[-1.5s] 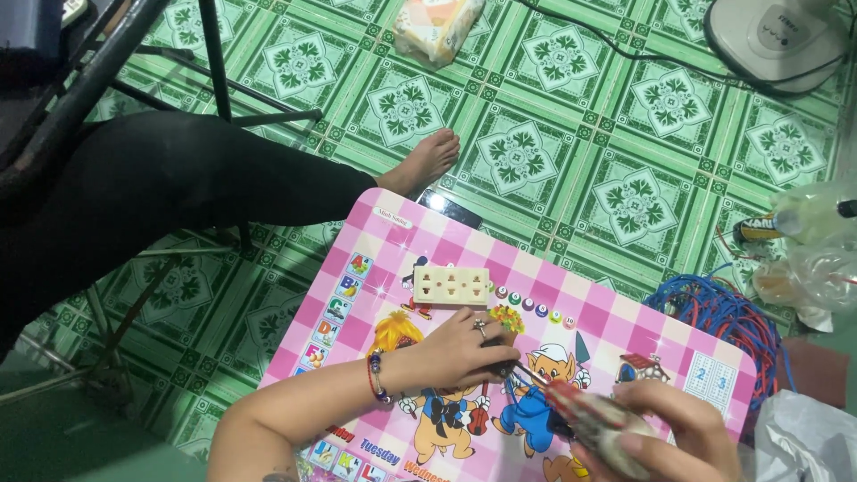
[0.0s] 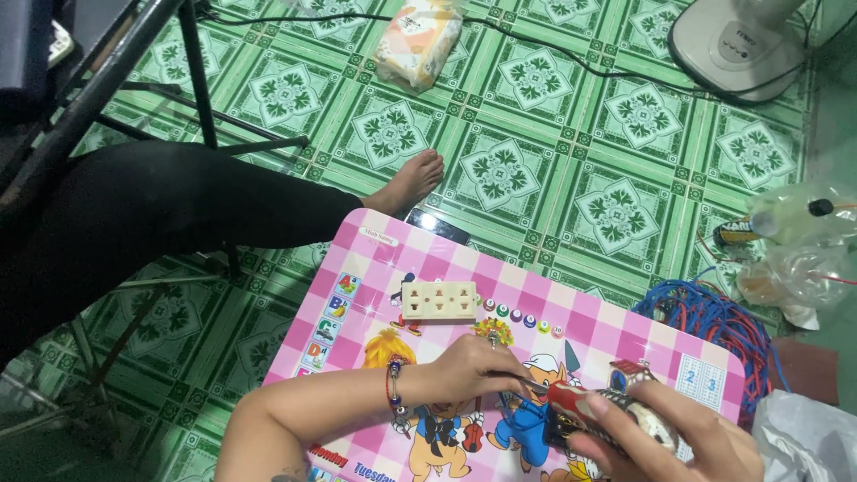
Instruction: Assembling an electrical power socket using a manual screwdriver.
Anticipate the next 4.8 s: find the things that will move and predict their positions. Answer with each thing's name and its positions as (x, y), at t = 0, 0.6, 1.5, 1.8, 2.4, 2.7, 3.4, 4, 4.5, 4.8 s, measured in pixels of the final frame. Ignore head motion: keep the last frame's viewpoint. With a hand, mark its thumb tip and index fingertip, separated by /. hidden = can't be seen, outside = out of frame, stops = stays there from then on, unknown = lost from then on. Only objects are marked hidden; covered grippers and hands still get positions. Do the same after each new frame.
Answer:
screwdriver with American flag handle: (603, 412) (601, 404) (593, 424) (598, 430) (580, 412) (590, 409) (595, 420) (599, 421) (587, 430) (589, 419)
left hand: (519, 393)/(527, 382) (518, 383)/(527, 381) (518, 396)/(520, 389) (520, 396)/(519, 388) (520, 386)/(507, 371) (518, 380)/(522, 381) (521, 387)/(521, 383) (522, 393)/(519, 385) (517, 399)/(507, 384) (518, 393)/(523, 387)
right hand: (572, 430)/(600, 404) (616, 418)/(616, 390) (620, 437)/(626, 406) (639, 453)/(627, 433) (567, 431)/(641, 430) (601, 435)/(629, 411) (606, 451)/(639, 433) (630, 451)/(635, 435) (565, 440)/(616, 418) (591, 453)/(627, 436)

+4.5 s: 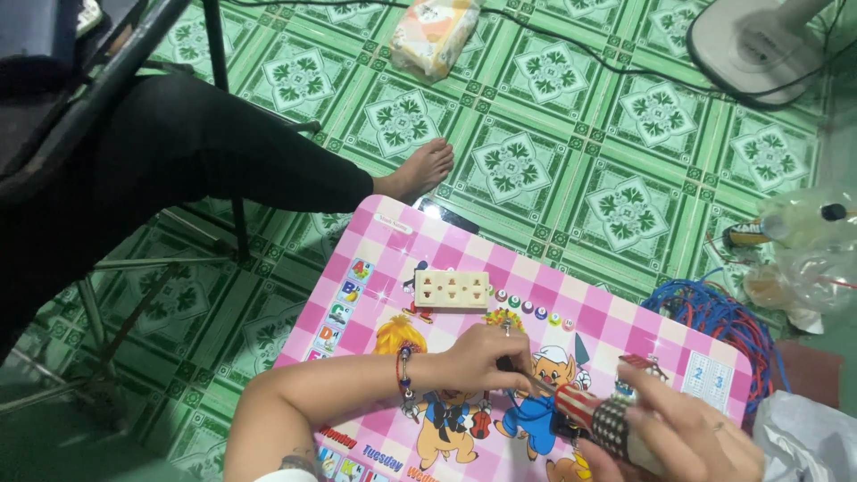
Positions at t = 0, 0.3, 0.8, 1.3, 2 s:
screwdriver with American flag handle: (603, 420) (605, 410) (612, 423) (602, 421) (678, 430)
left hand: (530, 390)/(520, 375) (532, 383)/(536, 378) (532, 393)/(528, 379) (530, 394)/(525, 377) (508, 390)/(521, 354)
right hand: (580, 431)/(633, 409) (606, 444)/(646, 427) (637, 465)/(638, 414) (589, 469)/(618, 435) (655, 421)/(736, 415)

